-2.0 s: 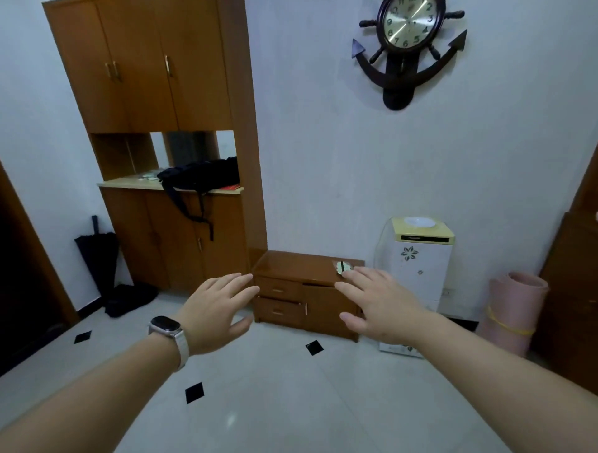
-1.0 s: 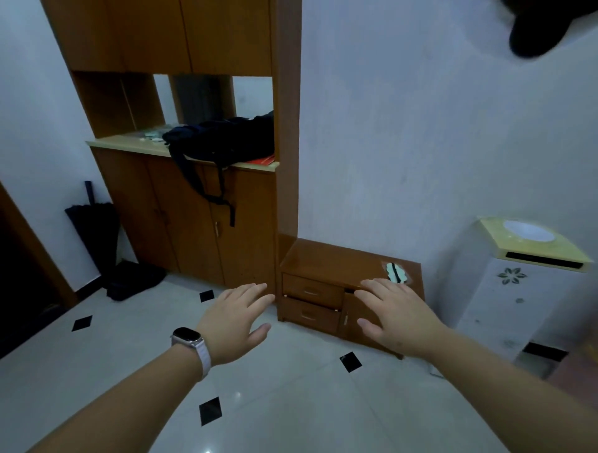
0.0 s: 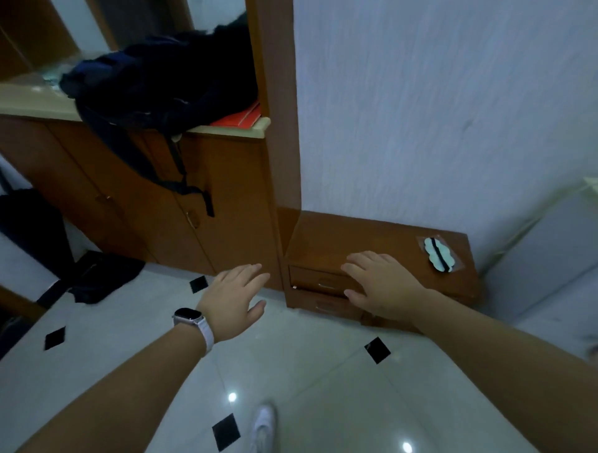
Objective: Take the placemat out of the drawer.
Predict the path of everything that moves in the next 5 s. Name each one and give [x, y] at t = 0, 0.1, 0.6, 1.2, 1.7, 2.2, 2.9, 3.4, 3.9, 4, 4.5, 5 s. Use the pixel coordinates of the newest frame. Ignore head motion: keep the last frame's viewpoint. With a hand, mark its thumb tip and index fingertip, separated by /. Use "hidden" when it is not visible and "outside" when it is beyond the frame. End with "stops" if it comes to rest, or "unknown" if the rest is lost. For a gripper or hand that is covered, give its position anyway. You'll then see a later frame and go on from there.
wooden drawer with brass handle: [323, 282] [323, 282] [323, 282] [323, 282] [323, 282] [330, 281] [325, 299] [322, 313] [318, 308] stops
left hand: [263, 304]/[262, 283] [260, 288]/[263, 271] [275, 252]/[282, 241] [306, 270]/[312, 257] [314, 268]/[319, 253] [314, 268]/[319, 253] [315, 268]/[319, 253] [315, 268]/[319, 253] [315, 268]/[319, 253] [315, 268]/[319, 253] [331, 298]/[337, 290] [336, 309]/[342, 304]
right hand: [344, 288]/[340, 263] [334, 276]/[334, 256] [325, 255]/[332, 248] [323, 288]/[326, 281] [318, 290]/[320, 282] [320, 291]/[323, 285] [319, 310]/[321, 311] [316, 327]/[317, 326] [319, 314]/[323, 316] [324, 307]/[327, 306] [352, 311]/[350, 297] [355, 314]/[344, 303]

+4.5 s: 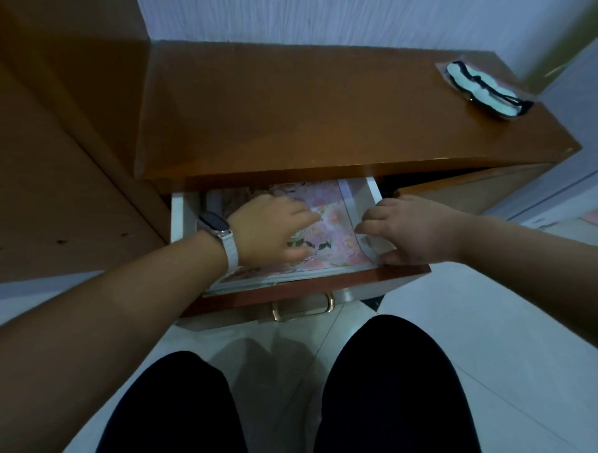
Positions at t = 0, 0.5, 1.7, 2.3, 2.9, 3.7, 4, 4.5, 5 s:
pink rose-patterned placemat: [316, 235] [316, 235] [287, 244] [285, 245] [284, 234] [282, 223] [305, 171] hidden hidden
stack of leafy floral placemats: [294, 277] hidden [296, 300] [292, 301] [325, 278] [294, 256] [311, 190] hidden hidden
left hand: [313, 248]/[314, 219] [332, 268]/[331, 249] [328, 297]/[330, 285] [321, 289]/[331, 284] [316, 273]/[330, 267] [242, 261]/[248, 249] [222, 210]/[236, 193] unknown
right hand: [373, 259]/[350, 227] [373, 261]/[336, 244] [367, 283]/[361, 277] [353, 286]/[332, 283] [348, 281]/[343, 271] [352, 249]/[346, 239] [382, 203]/[371, 191] unknown

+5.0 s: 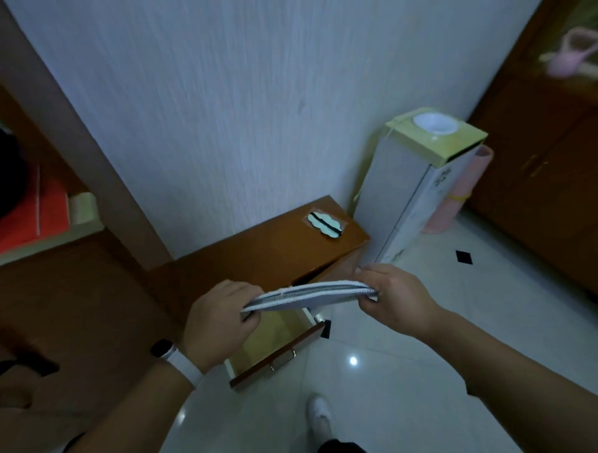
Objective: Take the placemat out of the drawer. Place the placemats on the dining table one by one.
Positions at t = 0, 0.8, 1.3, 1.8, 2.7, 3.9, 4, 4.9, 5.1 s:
pink rose-patterned placemat: [308, 286] outside hidden hidden hidden hidden hidden hidden hidden
stack of leafy floral placemats: [309, 299] outside hidden hidden hidden hidden hidden hidden hidden
left hand: [259, 312]/[263, 304] outside unknown
right hand: [361, 297]/[355, 294] outside unknown

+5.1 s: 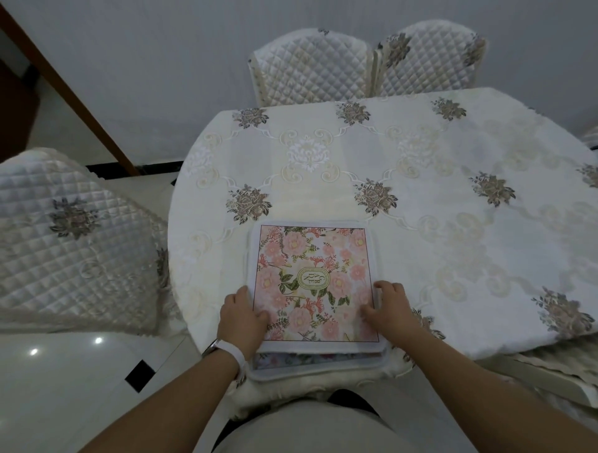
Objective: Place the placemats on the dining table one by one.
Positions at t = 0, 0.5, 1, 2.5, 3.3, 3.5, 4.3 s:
pink rose-patterned placemat: [314, 280] [324, 281] [344, 299] outside outside outside outside
left hand: [265, 313]/[249, 293] [273, 296]/[269, 288] [292, 302]/[292, 299] outside outside outside outside
right hand: [363, 307]/[375, 285] [377, 299]/[387, 284] [403, 335]/[403, 327] outside outside outside outside

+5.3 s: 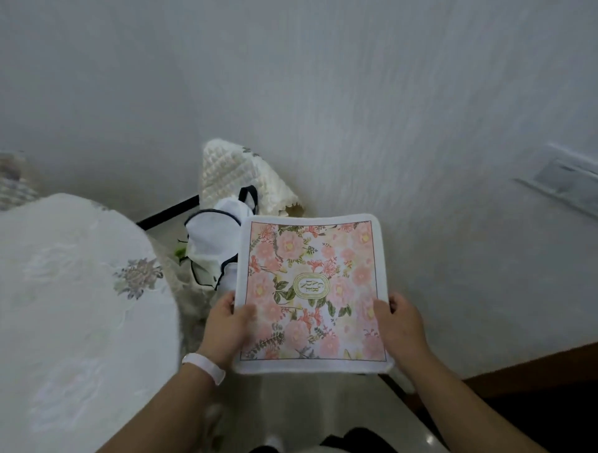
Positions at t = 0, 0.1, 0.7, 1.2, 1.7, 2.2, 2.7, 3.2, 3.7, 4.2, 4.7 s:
pink rose-patterned placemat: [311, 287] [294, 273] [209, 236] [155, 256] [100, 268] [89, 277] [82, 282] [77, 286] [79, 292] stops
left hand: [251, 307]/[253, 299] [237, 298]/[238, 289] [164, 264]/[166, 265] [109, 297]/[107, 293] [42, 309]/[42, 304] [26, 318]/[29, 315] [16, 323]/[15, 321] [56, 304]/[34, 307] [65, 273]/[46, 265] [41, 263]/[19, 261] [42, 302]/[7, 304]
right hand: [378, 302]/[371, 305] [359, 281]/[354, 287] [259, 219]/[257, 219] [211, 231]/[207, 230] [156, 243]/[153, 243] [144, 253]/[141, 253] [136, 257]/[140, 254] [117, 245]/[119, 242] [69, 280]/[55, 273] [49, 268]/[36, 256] [94, 253]/[83, 240]

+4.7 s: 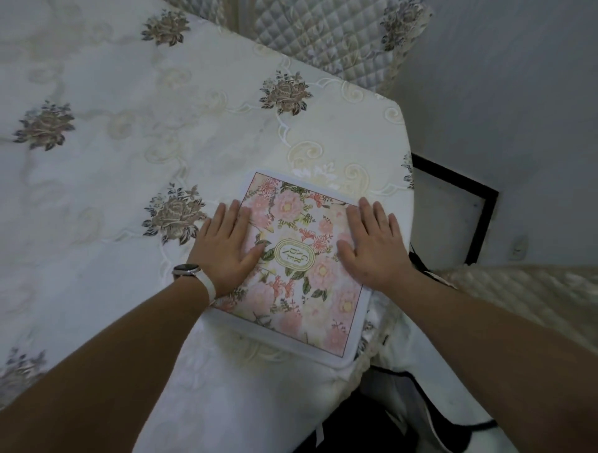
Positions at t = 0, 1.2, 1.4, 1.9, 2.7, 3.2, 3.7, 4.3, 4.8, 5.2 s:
left hand: [260, 243]/[246, 206] [249, 265]/[224, 234] [241, 305]/[212, 272] [212, 439]/[187, 389] outside unknown
right hand: [343, 239]/[353, 205] [350, 244]/[362, 210] [376, 251]/[384, 220] [304, 324]/[292, 293] outside outside outside outside outside outside

